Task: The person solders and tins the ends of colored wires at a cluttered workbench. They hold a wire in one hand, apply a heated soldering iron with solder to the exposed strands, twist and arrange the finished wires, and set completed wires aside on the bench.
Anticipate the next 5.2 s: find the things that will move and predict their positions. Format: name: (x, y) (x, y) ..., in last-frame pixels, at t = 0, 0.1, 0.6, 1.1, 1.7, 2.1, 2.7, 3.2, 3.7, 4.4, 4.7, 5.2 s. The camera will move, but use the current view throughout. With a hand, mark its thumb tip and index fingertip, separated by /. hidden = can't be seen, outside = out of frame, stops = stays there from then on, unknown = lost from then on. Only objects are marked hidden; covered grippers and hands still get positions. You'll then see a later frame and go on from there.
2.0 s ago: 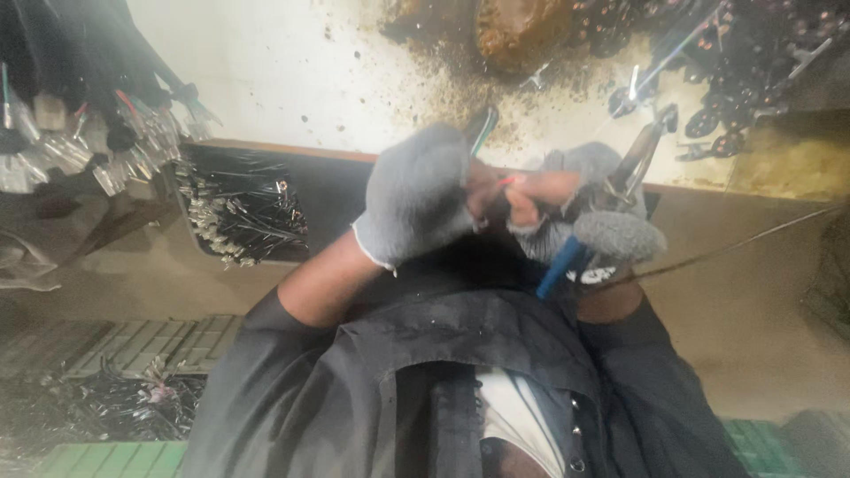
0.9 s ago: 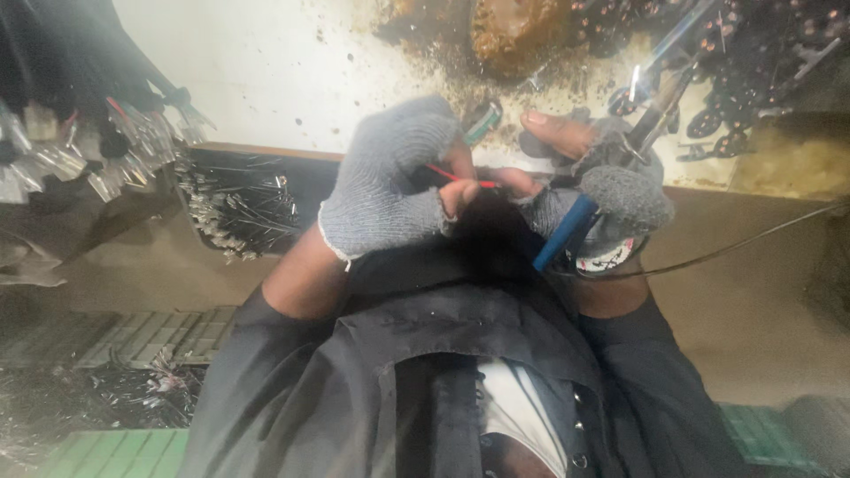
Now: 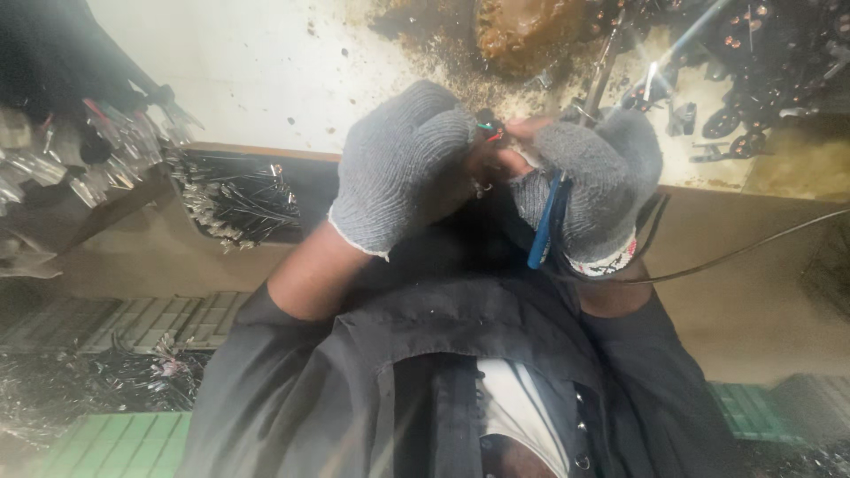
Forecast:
blue-handled soldering iron: (571, 153) (572, 153) (572, 165) (550, 215) (544, 220) (548, 224) (557, 210) (704, 175) (592, 139) (556, 168) (585, 160) (589, 171)
black cable with red and green wires: (483, 135) (483, 136) (488, 133) (491, 136) (493, 133) (494, 134) (501, 130) (495, 130) (495, 130) (492, 132) (492, 129) (447, 166)
left hand: (479, 162)/(468, 150) (484, 160)/(471, 147) (490, 151)/(470, 142) (485, 156)/(475, 138) (488, 144)/(473, 138) (493, 152)/(476, 136) (491, 134)/(486, 129) (491, 127)/(484, 122) (493, 127)/(486, 125) (495, 138)/(486, 122) (484, 128)/(485, 124) (426, 185)/(428, 135)
right hand: (502, 147)/(516, 125) (505, 153)/(517, 128) (498, 193)/(527, 146) (521, 211)/(536, 196) (523, 195)/(531, 191) (534, 197)/(541, 191) (531, 206)/(545, 190) (616, 149)/(677, 131) (538, 126)/(562, 119) (536, 126)/(527, 114) (531, 135)/(545, 130) (502, 163)/(541, 139)

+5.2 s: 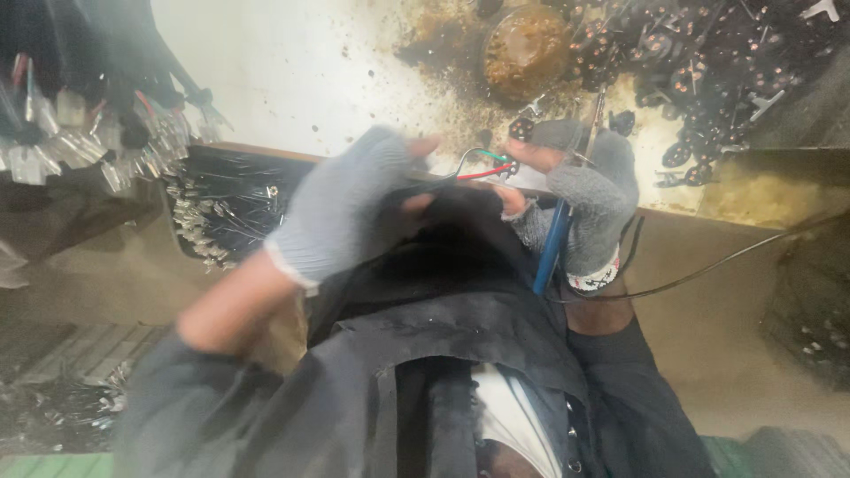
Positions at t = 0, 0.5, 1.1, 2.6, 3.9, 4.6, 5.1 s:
blue-handled soldering iron: (571, 189) (551, 181) (551, 166) (606, 185) (551, 187) (552, 238) (543, 242)
black cable with red and green wires: hidden hidden hidden (477, 186) (441, 108) (468, 177) (475, 179)
small round black contact disc: (522, 129) (522, 129) (522, 129) (522, 129) (491, 150) stops
right hand: (496, 179)/(530, 160) (533, 135)/(537, 116) (518, 138)/(519, 150) (517, 191)/(526, 186) (497, 174)/(512, 157) (515, 246)/(534, 209) (523, 222)/(526, 220)

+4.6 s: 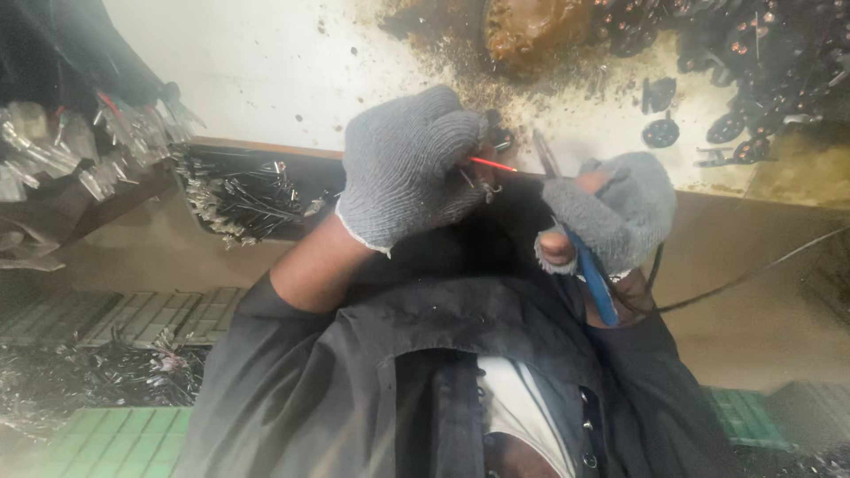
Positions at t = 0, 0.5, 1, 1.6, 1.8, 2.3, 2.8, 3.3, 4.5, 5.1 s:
blue-handled soldering iron: (571, 226) (560, 228) (555, 226) (552, 226) (555, 228) (625, 157) (593, 172) (619, 190) (640, 176) (631, 181)
black cable with red and green wires: (475, 159) (484, 161) (489, 157) (487, 152) (490, 150) (492, 149) (492, 145) (495, 167) (435, 63) (459, 186)
small round black contact disc: (498, 137) (502, 140) (504, 139) (505, 139) (504, 138) (506, 136) (508, 131) (519, 137) hidden (516, 127)
left hand: (487, 161)/(470, 151) (483, 171)/(468, 153) (488, 164)/(474, 149) (495, 159)/(484, 138) (493, 163)/(484, 136) (492, 159)/(490, 130) (495, 150)/(485, 129) (486, 182)/(487, 156) (480, 65)/(455, 63) (479, 185)/(454, 182)
right hand: (528, 236)/(551, 192) (539, 207)/(542, 203) (533, 213)/(539, 208) (531, 206)/(535, 215) (535, 204)/(542, 206) (543, 163)/(542, 154) (500, 177)/(514, 160) (521, 166)/(533, 179) (558, 135)/(568, 137) (520, 172)/(556, 131)

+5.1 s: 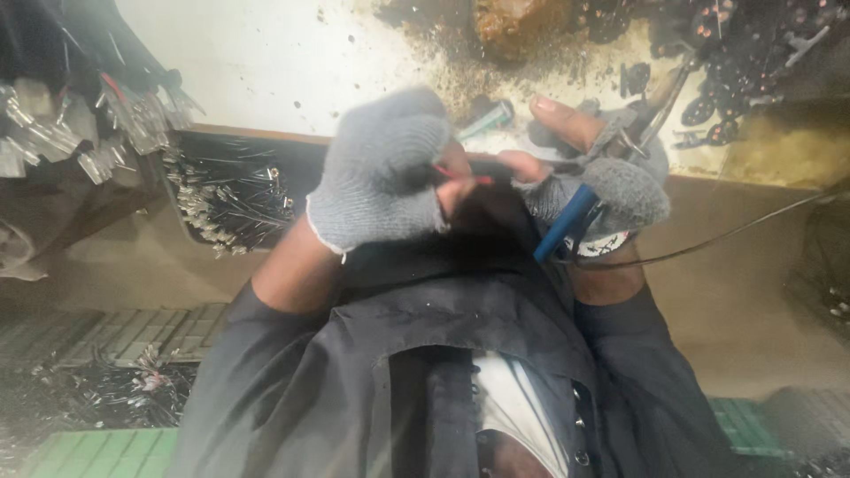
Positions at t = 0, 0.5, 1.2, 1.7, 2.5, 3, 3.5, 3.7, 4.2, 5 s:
blue-handled soldering iron: (614, 162) (560, 155) (560, 148) (547, 151) (545, 212) (530, 210) (542, 213) (535, 213) (540, 209) (597, 131)
black cable with red and green wires: (452, 170) (483, 160) (478, 128) (478, 129) (483, 129) stops
small round black contact disc: (505, 112) (497, 116) (487, 121) (484, 123) (489, 123) (487, 125) (489, 123) stops
left hand: (471, 169)/(447, 166) (485, 213)/(473, 199) (466, 149)/(455, 145) (477, 149)/(456, 135) (475, 135)/(462, 132) (479, 136)/(458, 139) (474, 142)/(461, 131) (481, 141)/(466, 131) (480, 136)/(464, 130) (484, 133)/(472, 127)
right hand: (510, 158)/(542, 118) (489, 150)/(503, 135) (493, 135)/(508, 116) (504, 118)/(501, 132) (514, 204)/(518, 175) (512, 194)/(511, 175) (513, 204)/(519, 181) (515, 201)/(520, 181) (517, 205)/(527, 185) (518, 151)/(516, 136)

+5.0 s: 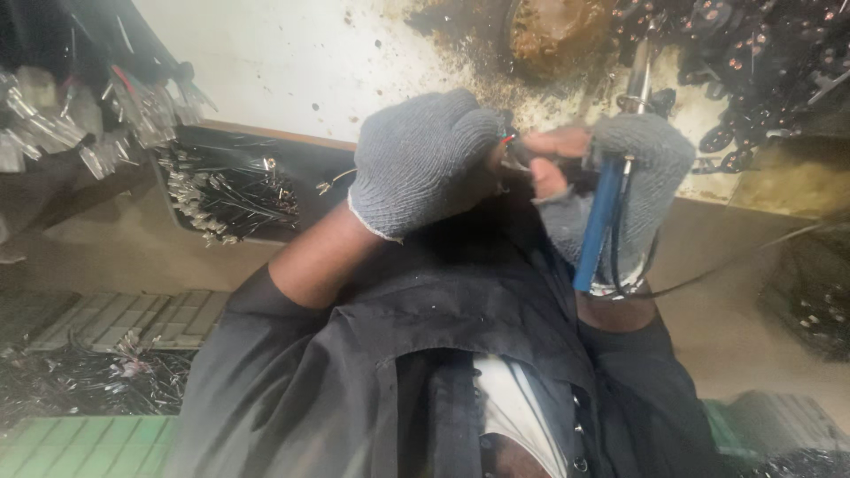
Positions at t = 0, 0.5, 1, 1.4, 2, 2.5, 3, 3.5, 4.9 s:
blue-handled soldering iron: (616, 153) (583, 160) (664, 146) (612, 138) (633, 183) (619, 168) (610, 163) (607, 167) (578, 154)
black cable with red and green wires: (502, 142) (479, 145) (499, 99) hidden hidden hidden hidden hidden hidden
small round black contact disc: (511, 135) (506, 139) (614, 57) hidden hidden hidden hidden hidden hidden
left hand: (499, 144)/(488, 138) (479, 156)/(471, 137) (429, 95)/(439, 76) (588, 293)/(626, 280) (538, 383)/(565, 349) (482, 203)/(495, 171) (521, 171)/(500, 141) (520, 168)/(505, 143) outside
right hand: (535, 167)/(533, 150) (516, 149)/(523, 136) (559, 133)/(654, 111) (527, 149)/(553, 130) (565, 151)/(583, 145) (555, 128)/(577, 131) (518, 159)/(528, 156) (529, 148)/(541, 143) (512, 142)/(544, 128)

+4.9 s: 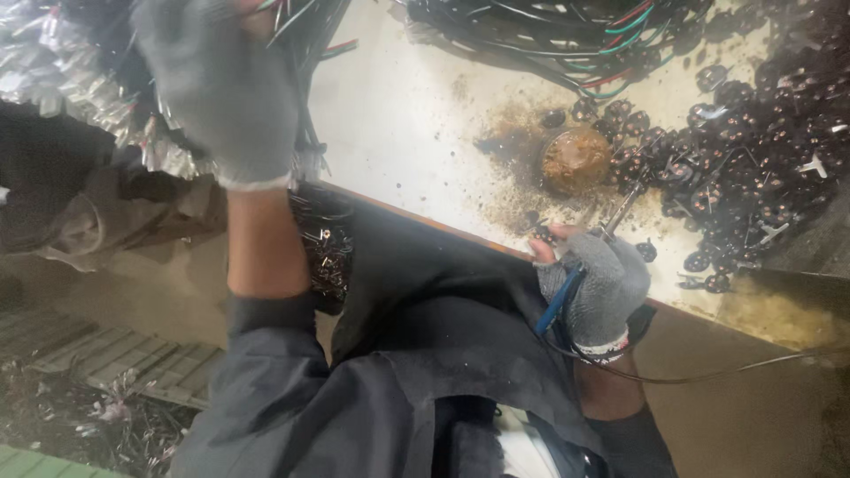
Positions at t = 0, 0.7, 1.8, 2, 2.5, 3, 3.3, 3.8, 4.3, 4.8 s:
blue-handled soldering iron: (587, 259) (612, 268) (595, 287) (607, 289) (609, 286) (625, 279) (611, 263) (581, 260) (586, 298) (577, 318)
black cable with red and green wires: (270, 16) (511, 253) (498, 304) (499, 292) (498, 276) (484, 239) (502, 185) (480, 220) (512, 241) (520, 243)
left hand: (273, 13)/outside (493, 271)/(506, 252) (502, 316)/(491, 291) (523, 301)/(511, 275) (509, 286)/(502, 270) (515, 248)/(501, 238) (521, 199)/(508, 174) (498, 231)/(484, 216) (511, 253)/(513, 227) (512, 252)/(515, 230)
right hand: (535, 242)/(561, 235) (536, 253)/(544, 255) (524, 302)/(537, 289) (527, 298)/(539, 290) (529, 293)/(544, 284) (555, 252)/(566, 261) (559, 239)/(564, 238) (519, 242)/(549, 233) (547, 312)/(578, 285) (549, 302)/(559, 291)

